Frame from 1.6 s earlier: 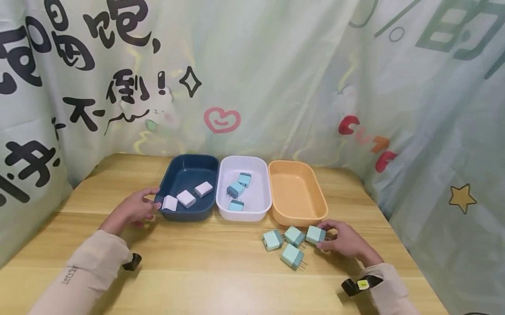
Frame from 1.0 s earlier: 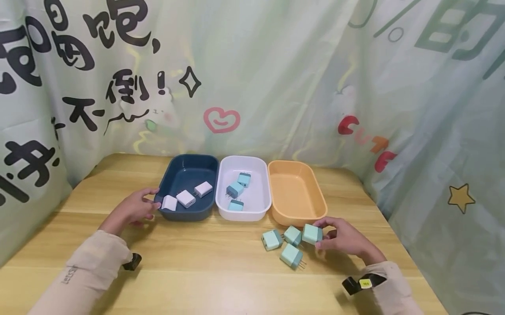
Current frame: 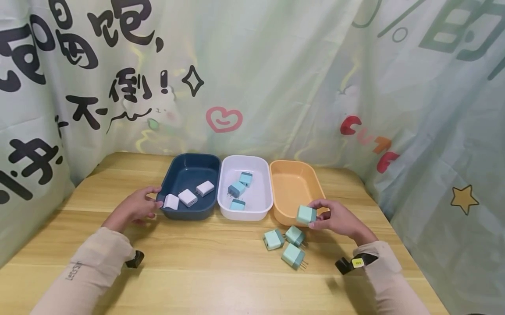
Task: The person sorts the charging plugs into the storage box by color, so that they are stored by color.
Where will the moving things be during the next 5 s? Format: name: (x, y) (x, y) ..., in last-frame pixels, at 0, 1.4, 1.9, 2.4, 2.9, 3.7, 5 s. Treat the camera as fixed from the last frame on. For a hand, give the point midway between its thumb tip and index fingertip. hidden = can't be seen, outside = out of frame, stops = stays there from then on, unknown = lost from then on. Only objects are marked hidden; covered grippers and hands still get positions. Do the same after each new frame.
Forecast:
mint green charging plug: (307, 215) (300, 195) (296, 190) (292, 184) (287, 180) (283, 177) (280, 180)
right hand: (313, 219) (306, 199) (302, 194) (297, 188) (292, 184) (290, 179) (307, 180)

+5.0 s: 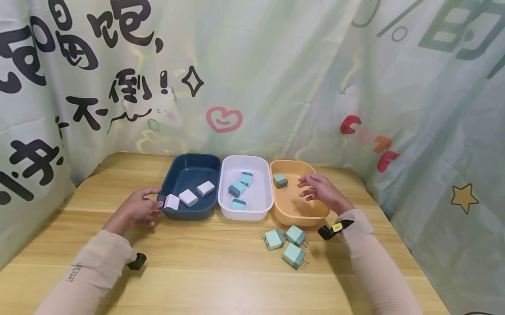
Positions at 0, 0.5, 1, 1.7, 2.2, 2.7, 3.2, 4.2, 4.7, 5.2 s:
mint green charging plug: (296, 235) (296, 235) (296, 235) (295, 238) (296, 241) (303, 240) (304, 233) (301, 209) (299, 202) (298, 196)
right hand: (307, 179) (314, 204) (312, 231) (303, 241) (305, 245) (311, 243) (313, 236) (310, 212) (308, 204) (306, 198)

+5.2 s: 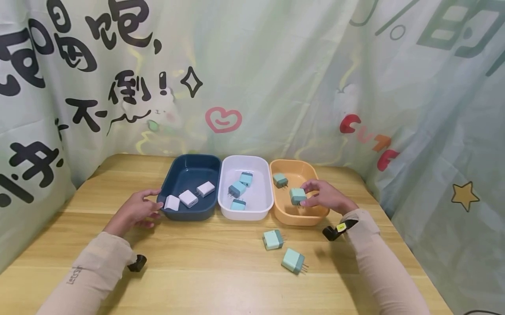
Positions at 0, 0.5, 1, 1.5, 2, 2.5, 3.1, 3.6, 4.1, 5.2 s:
mint green charging plug: (297, 196) (294, 193) (292, 189) (290, 188) (288, 188) (282, 193) stops
right hand: (306, 198) (303, 195) (299, 192) (297, 190) (295, 189) (296, 187) (302, 183) (309, 195) (306, 229) (299, 262)

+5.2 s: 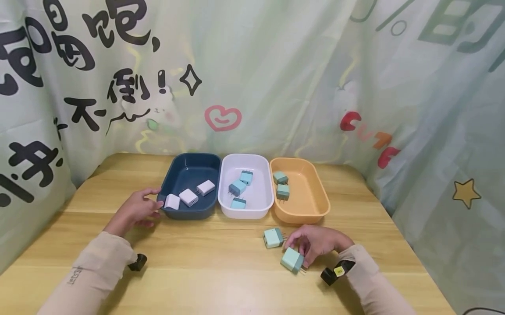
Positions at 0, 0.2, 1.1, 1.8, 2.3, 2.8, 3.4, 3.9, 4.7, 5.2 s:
mint green charging plug: (292, 260) (292, 259) (292, 239) (295, 219) (298, 206) (300, 198) (301, 190) (299, 188) (299, 187) (301, 196)
right hand: (299, 260) (299, 260) (301, 241) (303, 221) (306, 209) (309, 201) (309, 194) (306, 189) (307, 189) (310, 185)

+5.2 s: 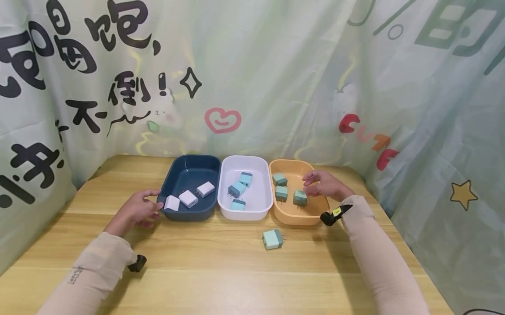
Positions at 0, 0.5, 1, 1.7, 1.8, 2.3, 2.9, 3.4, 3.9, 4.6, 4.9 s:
mint green charging plug: (272, 239) (272, 239) (272, 239) (272, 239) (272, 240) (273, 240) (279, 224) (283, 210) (289, 195) (294, 186) (294, 183)
right hand: (309, 187) (302, 196) (293, 215) (280, 240) (280, 242) (279, 244) (286, 229) (290, 214) (296, 199) (300, 190) (301, 185)

